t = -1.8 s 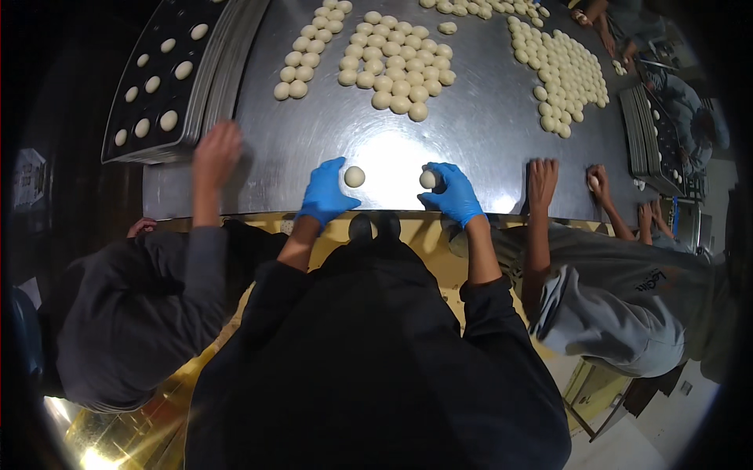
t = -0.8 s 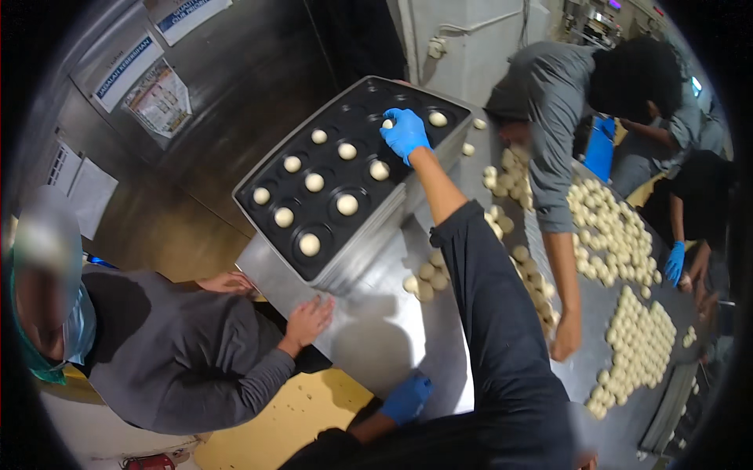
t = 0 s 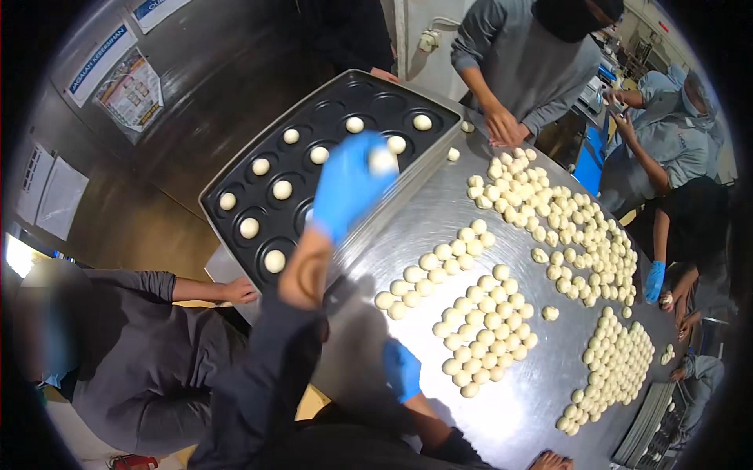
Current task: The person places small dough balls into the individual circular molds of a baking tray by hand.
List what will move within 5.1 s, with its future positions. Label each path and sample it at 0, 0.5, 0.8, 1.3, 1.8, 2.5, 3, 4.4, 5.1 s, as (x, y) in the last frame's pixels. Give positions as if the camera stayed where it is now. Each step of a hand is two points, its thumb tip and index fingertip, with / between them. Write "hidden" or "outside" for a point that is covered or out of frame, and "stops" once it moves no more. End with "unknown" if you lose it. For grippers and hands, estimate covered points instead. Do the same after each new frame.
small pale dough ball: (381, 160) (367, 102) hidden hidden hidden (378, 108) stops
left hand: (394, 170)/(391, 151) (372, 108)/(367, 96) (398, 98)/(385, 78) (467, 465)/(463, 457) outside (396, 449)/(422, 424) (414, 453)/(439, 424) (442, 423)/(446, 402) (400, 420)/(406, 413)
right hand: (389, 351)/(387, 347) (365, 385)/(368, 375) (367, 378)/(373, 375) (384, 377)/(384, 374) (405, 416)/(423, 403) (458, 427)/(470, 419) (545, 366)/(553, 367) (482, 411)/(485, 411) (429, 436)/(447, 429)

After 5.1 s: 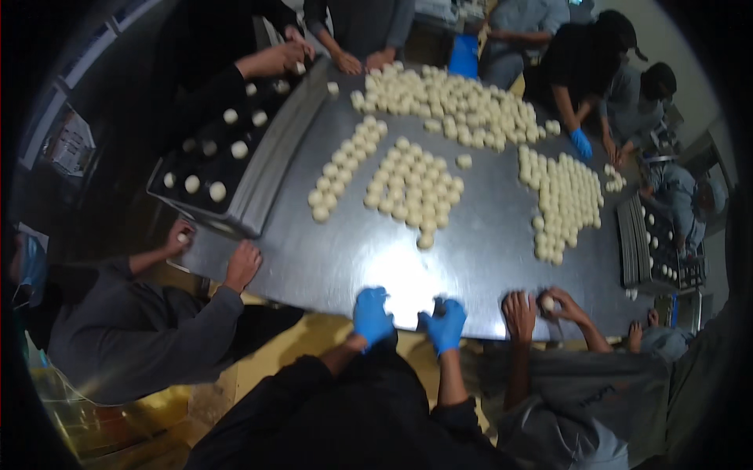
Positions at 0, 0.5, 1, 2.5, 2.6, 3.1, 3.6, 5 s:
small pale dough ball: hidden hidden (396, 278) hidden hidden hidden (381, 302) (382, 303)
left hand: (387, 308)/(390, 299) (410, 301)/(411, 297) (406, 289)/(401, 285) (392, 292)/(388, 289) (393, 314)/(387, 310) (409, 280)/(402, 276) (392, 304)/(388, 303) (393, 300)/(392, 301)
right hand: (423, 314)/(437, 302) (421, 299)/(427, 304) (444, 283)/(445, 287) (429, 298)/(430, 300) (407, 300)/(409, 303) (433, 268)/(434, 271) (431, 304)/(432, 309) (425, 302)/(430, 303)

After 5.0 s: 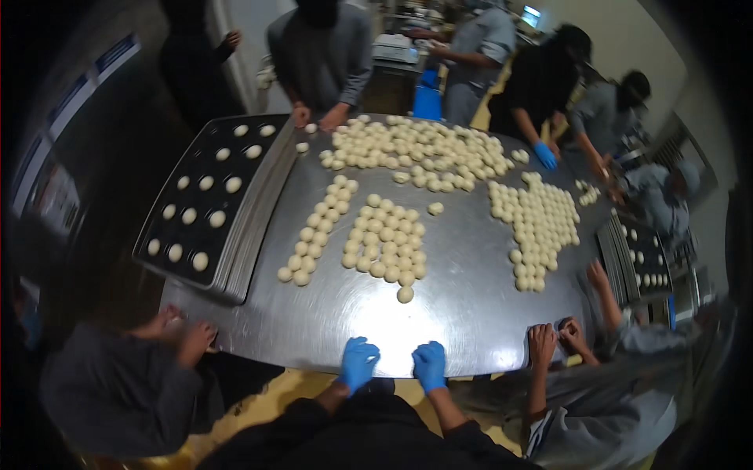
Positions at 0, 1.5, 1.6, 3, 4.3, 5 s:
small pale dough ball: (369, 358) (371, 324) (367, 329) (361, 355) (357, 335) hidden
left hand: (379, 354)/(379, 355) (386, 330)/(384, 330) (379, 337)/(376, 337) (377, 349)/(373, 348) (372, 338)/(367, 336) (362, 353)/(356, 336)
right hand: (411, 351)/(416, 352) (415, 339)/(415, 345) (420, 345)/(419, 350) (417, 339)/(417, 346) (417, 334)/(420, 335) (417, 356)/(424, 338)

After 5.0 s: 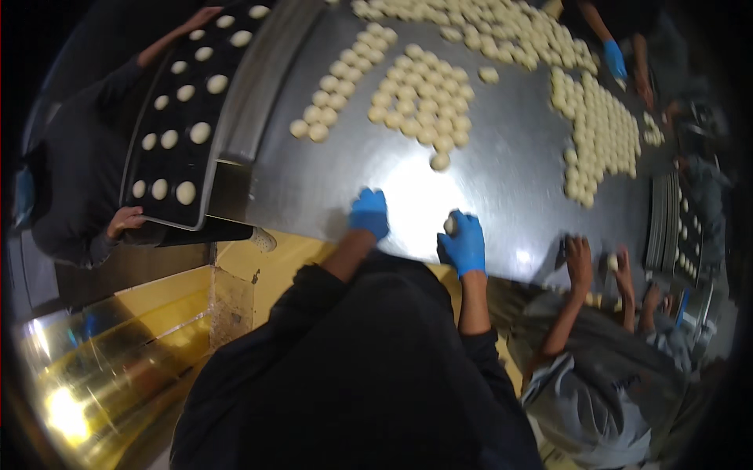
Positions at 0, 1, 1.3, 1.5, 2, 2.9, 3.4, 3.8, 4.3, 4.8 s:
small pale dough ball: hidden (287, 105) (213, 132) (229, 127) (221, 128) (202, 129) stops
small pale dough ball: (451, 226) (373, 147) (245, 79) (229, 74) (220, 80) stops
small pale dough ball: hidden hidden hidden hidden hidden hidden (554, 118) (424, 210) (397, 198) (398, 194)
small pale dough ball: hidden hidden hidden hidden hidden hidden (553, 125) (436, 218) hidden hidden
left hand: (382, 222)/(377, 202) (290, 108)/(272, 98) (210, 134)/(207, 125) (224, 135)/(219, 121) (213, 107)/(204, 95) (380, 242)/(368, 198) (385, 231)/(379, 199) (421, 202)/(424, 193) (402, 208)/(402, 199) (403, 232)/(397, 231)
right hand: (443, 237)/(454, 217) (367, 155)/(369, 141) (242, 91)/(244, 72) (226, 87)/(225, 80) (376, 123)/(376, 114) (568, 132)/(580, 135) (554, 126)/(554, 126) (424, 213)/(432, 200) (446, 226)/(451, 225) (433, 227)/(436, 225)

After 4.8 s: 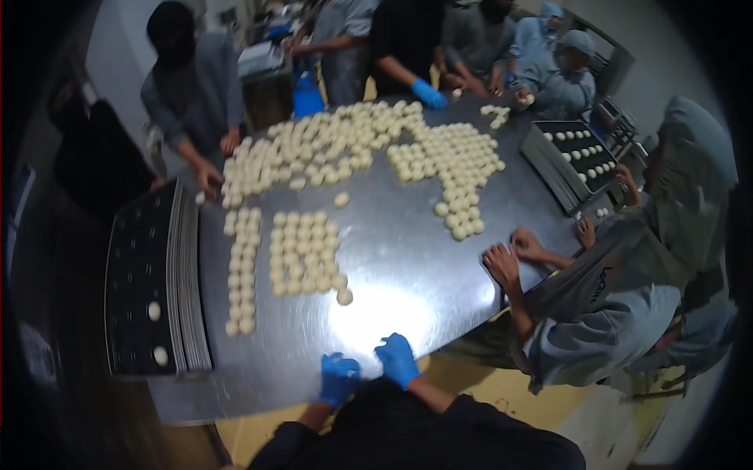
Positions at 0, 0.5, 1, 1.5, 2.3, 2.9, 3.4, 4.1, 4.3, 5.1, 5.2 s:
small pale dough ball: (333, 338) (332, 335) (354, 365) (324, 337) (344, 367) (329, 355) (348, 336) (329, 336) (352, 354) (332, 345) (334, 344)
left hand: (356, 363)/(350, 365) (344, 341)/(342, 342) (357, 357)/(351, 357) (335, 342)/(332, 344) (350, 353)/(345, 355) (344, 350)/(340, 351) (349, 333)/(346, 333) (339, 336)/(336, 338) (355, 350)/(351, 351) (341, 347)/(339, 348) (348, 361)/(346, 361)
right hand: (375, 344)/(376, 341) (372, 322)/(378, 321) (372, 341)/(374, 343) (372, 323)/(379, 324) (379, 340)/(379, 343) (385, 325)/(389, 326) (364, 321)/(367, 324) (372, 321)/(377, 325) (372, 332)/(375, 336) (380, 324)/(385, 328) (381, 339)/(384, 343)

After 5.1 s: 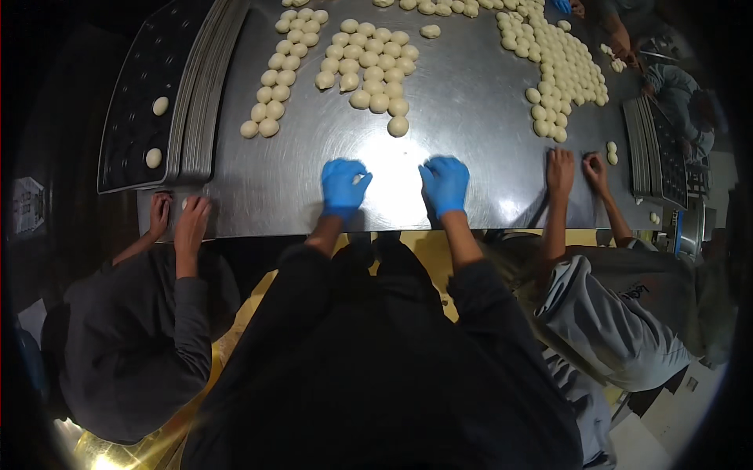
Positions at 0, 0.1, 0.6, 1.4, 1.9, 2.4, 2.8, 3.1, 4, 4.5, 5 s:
small pale dough ball: (358, 179) (360, 178) (373, 178) (350, 195) (361, 194) (214, 76) (177, 63) (176, 66) (169, 49) stops
small pale dough ball: hidden hidden hidden (426, 195) (418, 191) (399, 178) (197, 9) (172, 18) (182, 13) stops
left hand: (368, 184)/(364, 184) (369, 203)/(367, 203) (382, 182)/(375, 181) (352, 212)/(344, 177) (363, 202)/(358, 184) (231, 77)/(222, 75) (182, 71)/(176, 67) (187, 74)/(180, 65) (366, 202)/(373, 179) (362, 190)/(361, 165) (487, 278)/(505, 257)
right hand: (420, 176)/(423, 183) (415, 192)/(416, 198) (403, 170)/(408, 175) (432, 200)/(436, 186) (418, 200)/(419, 188) (402, 182)/(411, 169) (237, 45)/(236, 29) (188, 34)/(186, 30) (387, 178)/(394, 191) (406, 168)/(410, 180) (408, 158)/(408, 164)

